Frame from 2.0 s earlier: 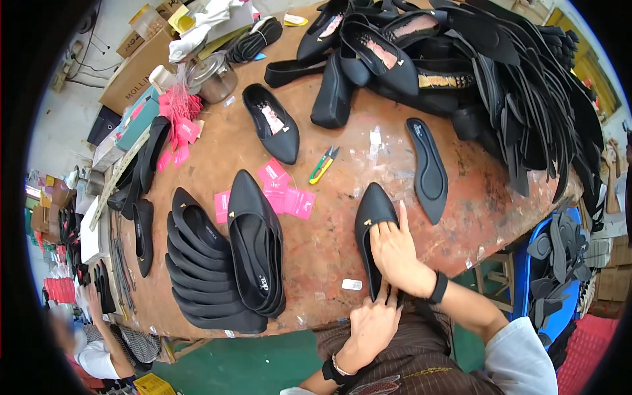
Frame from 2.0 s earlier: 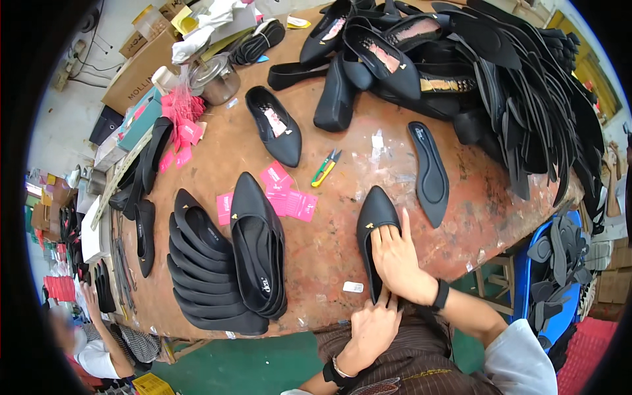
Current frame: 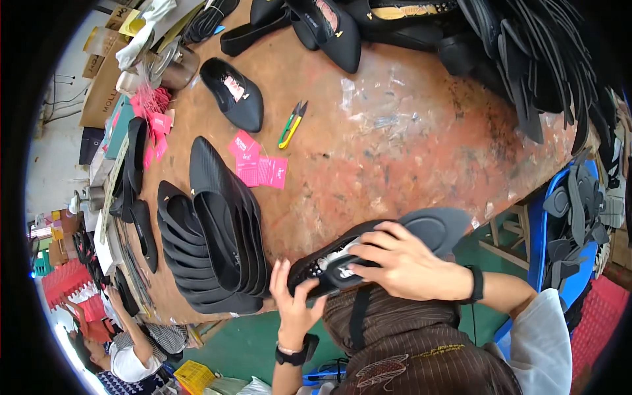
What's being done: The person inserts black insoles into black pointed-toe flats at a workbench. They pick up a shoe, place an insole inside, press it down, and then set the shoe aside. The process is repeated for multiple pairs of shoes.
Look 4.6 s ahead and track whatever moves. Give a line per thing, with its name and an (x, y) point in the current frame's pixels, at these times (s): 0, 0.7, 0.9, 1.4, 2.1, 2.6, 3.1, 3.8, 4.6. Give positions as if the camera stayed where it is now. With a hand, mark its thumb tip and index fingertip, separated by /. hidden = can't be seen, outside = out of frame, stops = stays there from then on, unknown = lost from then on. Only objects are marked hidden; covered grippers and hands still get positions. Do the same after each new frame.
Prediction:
black pointed-toe flat: (351, 255) (349, 255) (350, 256) (367, 214) (373, 204) (365, 200) (362, 197) (199, 215) (197, 210)
black pointed-toe flat: (330, 26) (330, 26) (330, 26) (330, 26) (330, 26) (330, 26) (330, 26) (330, 26) (338, 38)
black insole: (400, 245) (366, 253) (366, 253) (380, 221) (383, 216) (372, 206) (366, 206) (202, 230) (201, 230)
black insole: hidden hidden hidden hidden hidden hidden hidden (525, 109) (517, 189)
left hand: (323, 291)/(309, 282) (325, 288)/(310, 262) (312, 278)/(307, 269) (403, 279)/(387, 252) (397, 279)/(393, 251) (400, 275)/(391, 259) (397, 272)/(383, 245) (242, 264)/(224, 268) (370, 87)/(360, 37)
right hand: (374, 278)/(358, 264) (332, 292)/(312, 280) (341, 286)/(322, 272) (368, 208)/(367, 188) (376, 209)/(368, 178) (368, 213)/(359, 182) (351, 192)/(361, 191) (505, 100)/(512, 82) (525, 181)/(506, 150)

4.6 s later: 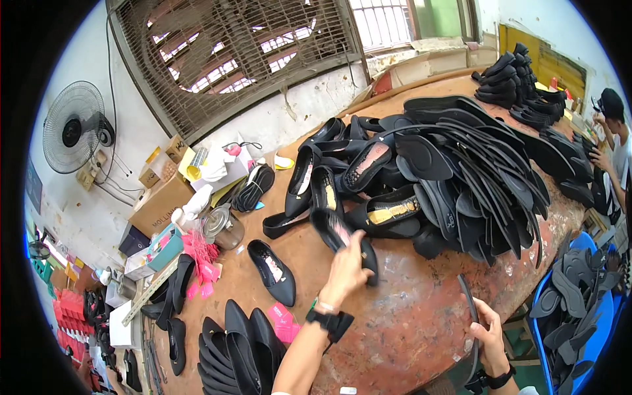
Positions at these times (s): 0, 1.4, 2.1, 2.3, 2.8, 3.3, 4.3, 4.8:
black pointed-toe flat: (344, 242) (351, 373) (369, 360) (372, 356) (370, 355) (368, 358) (351, 367) (232, 346)
black insole: (471, 326) (364, 377) (376, 360) (385, 373) (384, 359) (380, 363) (349, 371) hidden
left hand: (368, 275)/(359, 238) outside/(317, 379) outside/(378, 385) outside outside/(392, 394) outside/(391, 394) outside (260, 383)/(249, 387)
right hand: (471, 321)/(464, 301) outside/(320, 393) (367, 340)/(374, 321) (388, 389)/(382, 380) (387, 363)/(377, 340) (383, 370)/(374, 346) (372, 355)/(356, 350) (424, 205)/(438, 196)

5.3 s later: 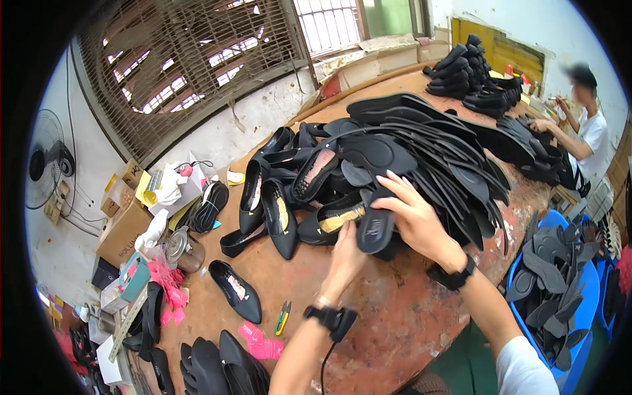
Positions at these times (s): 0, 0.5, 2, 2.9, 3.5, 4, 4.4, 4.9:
black pointed-toe flat: (336, 223) (326, 304) (331, 378) (344, 364) (348, 360) (352, 358) (348, 361) (337, 369)
black insole: (378, 217) (451, 296) (335, 377) (352, 372) (357, 367) (360, 365) (356, 368) (344, 377)
left hand: (365, 246)/(354, 221) (349, 353)/(321, 352) outside outside/(376, 393) outside/(376, 389) outside/(378, 388) outside/(362, 391) (224, 388)/(211, 385)
right hand: (401, 212)/(388, 200) (472, 273)/(441, 262) (336, 391)/(327, 384) (353, 370)/(343, 352) (363, 369)/(347, 347) (359, 357)/(356, 343) (360, 362)/(352, 350) (362, 377)/(367, 371)

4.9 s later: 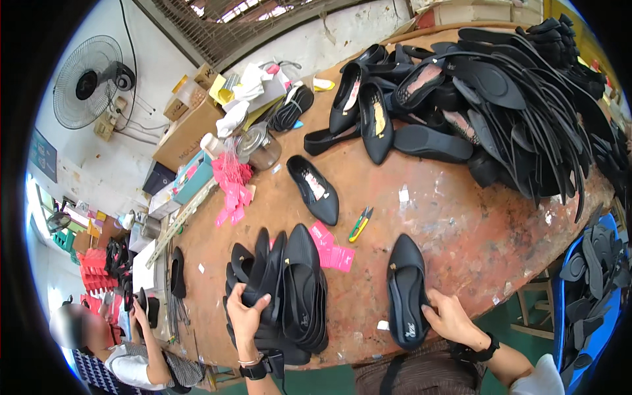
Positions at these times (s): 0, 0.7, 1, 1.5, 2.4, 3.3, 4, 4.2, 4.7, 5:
black pointed-toe flat: (259, 272) (288, 256) (300, 263) (353, 252) (266, 245) (197, 239) hidden hidden hidden hidden
black pointed-toe flat: (313, 189) (313, 189) (313, 189) (313, 189) (313, 189) (313, 189) (313, 189) (313, 189) (334, 244) (342, 257)
black pointed-toe flat: (331, 139) (331, 139) (331, 139) (331, 139) (331, 139) (331, 139) (331, 139) (331, 139) (316, 218) (315, 227)
black pointed-toe flat: (349, 98) (349, 98) (349, 98) (349, 98) (349, 98) (349, 98) (350, 98) (354, 103) (360, 194) (345, 215)
black pointed-toe flat: (376, 121) (376, 121) (376, 121) (376, 121) (376, 121) (376, 121) (380, 120) (382, 125) (398, 208) (401, 226)
stack of nested black flats: (242, 311) (242, 311) (242, 311) (257, 315) (237, 303) (186, 262) stops
stack of nested black flats: (303, 291) (313, 271) (324, 269) (346, 274) (284, 265) (213, 262) (206, 262) stops
black insole: hidden (292, 273) (303, 277) (352, 266) (274, 260) hidden hidden hidden hidden hidden
left hand: (270, 299)/(256, 294) (318, 315)/(304, 311) (326, 331)/(304, 310) (276, 344)/(255, 350) (247, 332)/(229, 330) (205, 277)/(185, 270) (204, 238)/(193, 225) (301, 180)/(317, 155) (303, 242)/(307, 236) (329, 261)/(336, 239)
right hand: (423, 309)/(429, 303) (326, 299)/(333, 273) (299, 322)/(325, 278) (345, 313)/(340, 297) (282, 304)/(276, 300) (209, 271)/(220, 274) (368, 134)/(356, 111) (364, 133)/(359, 123) (383, 203)/(375, 196) (465, 94)/(476, 73)

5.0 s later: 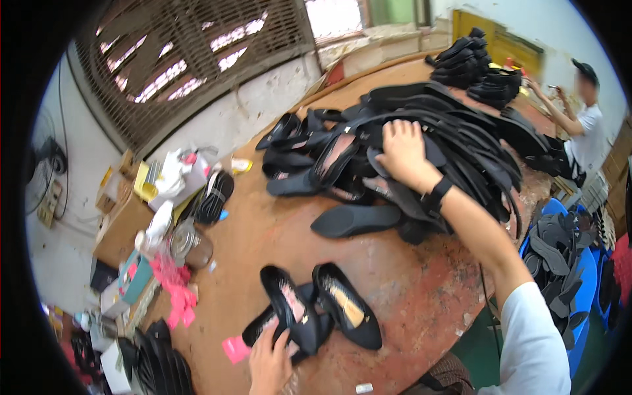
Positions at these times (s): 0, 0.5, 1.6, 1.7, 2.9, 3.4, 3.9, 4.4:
black pointed-toe flat: (267, 324) (282, 316) stops
black pointed-toe flat: (291, 307) (324, 353) (356, 393) (356, 393) outside outside (327, 392) (324, 390)
black insole: (410, 143) (432, 226) (365, 388) (365, 388) outside outside outside (332, 394)
left hand: (290, 350)/(290, 331) (367, 376)/(357, 351) outside outside outside outside outside outside
right hand: (383, 158)/(392, 134) (440, 253)/(428, 232) outside outside (347, 366)/(349, 343) outside (347, 382)/(334, 374) (341, 385)/(329, 374)

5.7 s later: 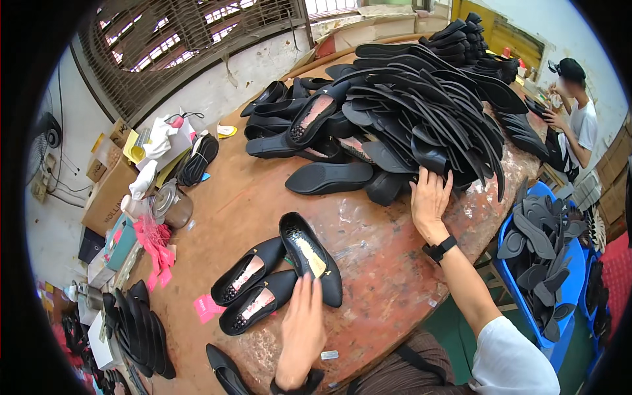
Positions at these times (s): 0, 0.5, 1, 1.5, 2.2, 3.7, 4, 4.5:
black pointed-toe flat: (310, 257) (343, 348) (300, 351) (300, 351) (300, 351) (312, 345) (307, 345) (303, 338)
black insole: hidden (382, 231) (355, 298) (344, 237) stops
black insole: hidden (331, 202) (306, 279) (383, 219) (327, 246) (330, 259) stops
black insole: hidden hidden hidden (438, 277) (433, 242) (332, 344) (336, 343) (321, 331)
left hand: (313, 321)/(314, 285) (401, 343)/(383, 325) (322, 307)/(319, 295) (338, 271)/(332, 260) (304, 245)/(315, 236) (336, 379)/(267, 371) (324, 380)/(285, 362) (331, 372)/(306, 363)
right hand: (416, 180)/(420, 169) (388, 239)/(390, 201) (373, 325)/(359, 314) (462, 295)/(438, 265) (483, 236)/(463, 235) (325, 376)/(306, 369) (328, 381)/(306, 375) (331, 341)/(317, 330)

